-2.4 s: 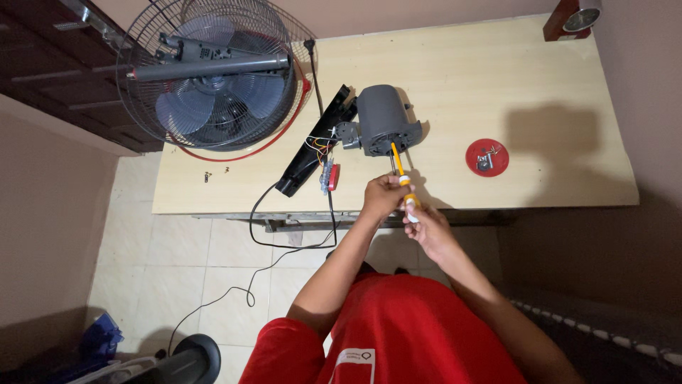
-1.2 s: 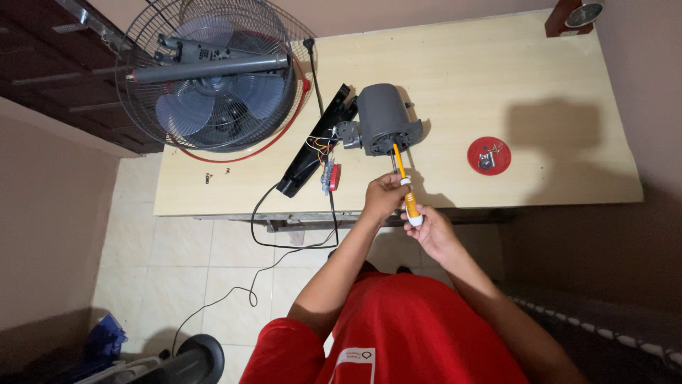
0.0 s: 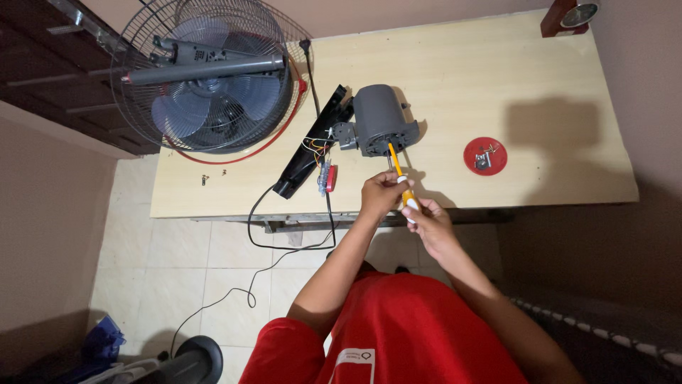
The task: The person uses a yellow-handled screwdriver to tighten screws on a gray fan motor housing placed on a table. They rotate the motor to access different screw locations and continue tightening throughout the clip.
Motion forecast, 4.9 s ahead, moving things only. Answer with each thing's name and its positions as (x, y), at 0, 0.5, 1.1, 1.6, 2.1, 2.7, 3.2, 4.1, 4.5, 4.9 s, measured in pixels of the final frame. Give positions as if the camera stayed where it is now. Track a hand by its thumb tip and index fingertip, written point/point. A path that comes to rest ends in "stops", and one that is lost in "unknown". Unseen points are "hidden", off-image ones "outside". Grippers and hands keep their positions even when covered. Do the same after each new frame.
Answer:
right hand: (407, 210)/(411, 202) (420, 202)/(403, 206) (419, 201)/(404, 204) (405, 211)/(408, 205) (407, 213)/(408, 205) (412, 206)/(410, 203) (407, 208)/(413, 203) (416, 202)/(408, 204) stops

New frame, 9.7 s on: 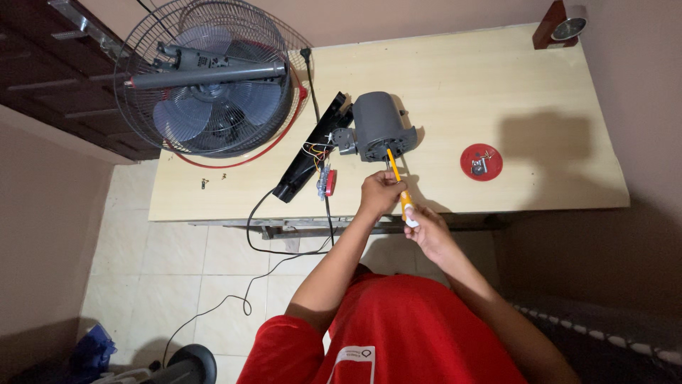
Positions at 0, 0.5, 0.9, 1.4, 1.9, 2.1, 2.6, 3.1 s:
left hand: (405, 184)/(400, 179) (408, 184)/(400, 185) (406, 183)/(404, 182) (413, 185)/(399, 188) (412, 184)/(411, 184) (416, 184)/(415, 188) (413, 183)/(407, 180) (412, 181)/(403, 177)
right hand: (409, 212)/(408, 211) (408, 216)/(410, 209) (423, 206)/(411, 207) (409, 217)/(417, 204) (417, 207)/(419, 201) (419, 205)/(426, 193) (417, 210)/(427, 197) (413, 208)/(422, 197)

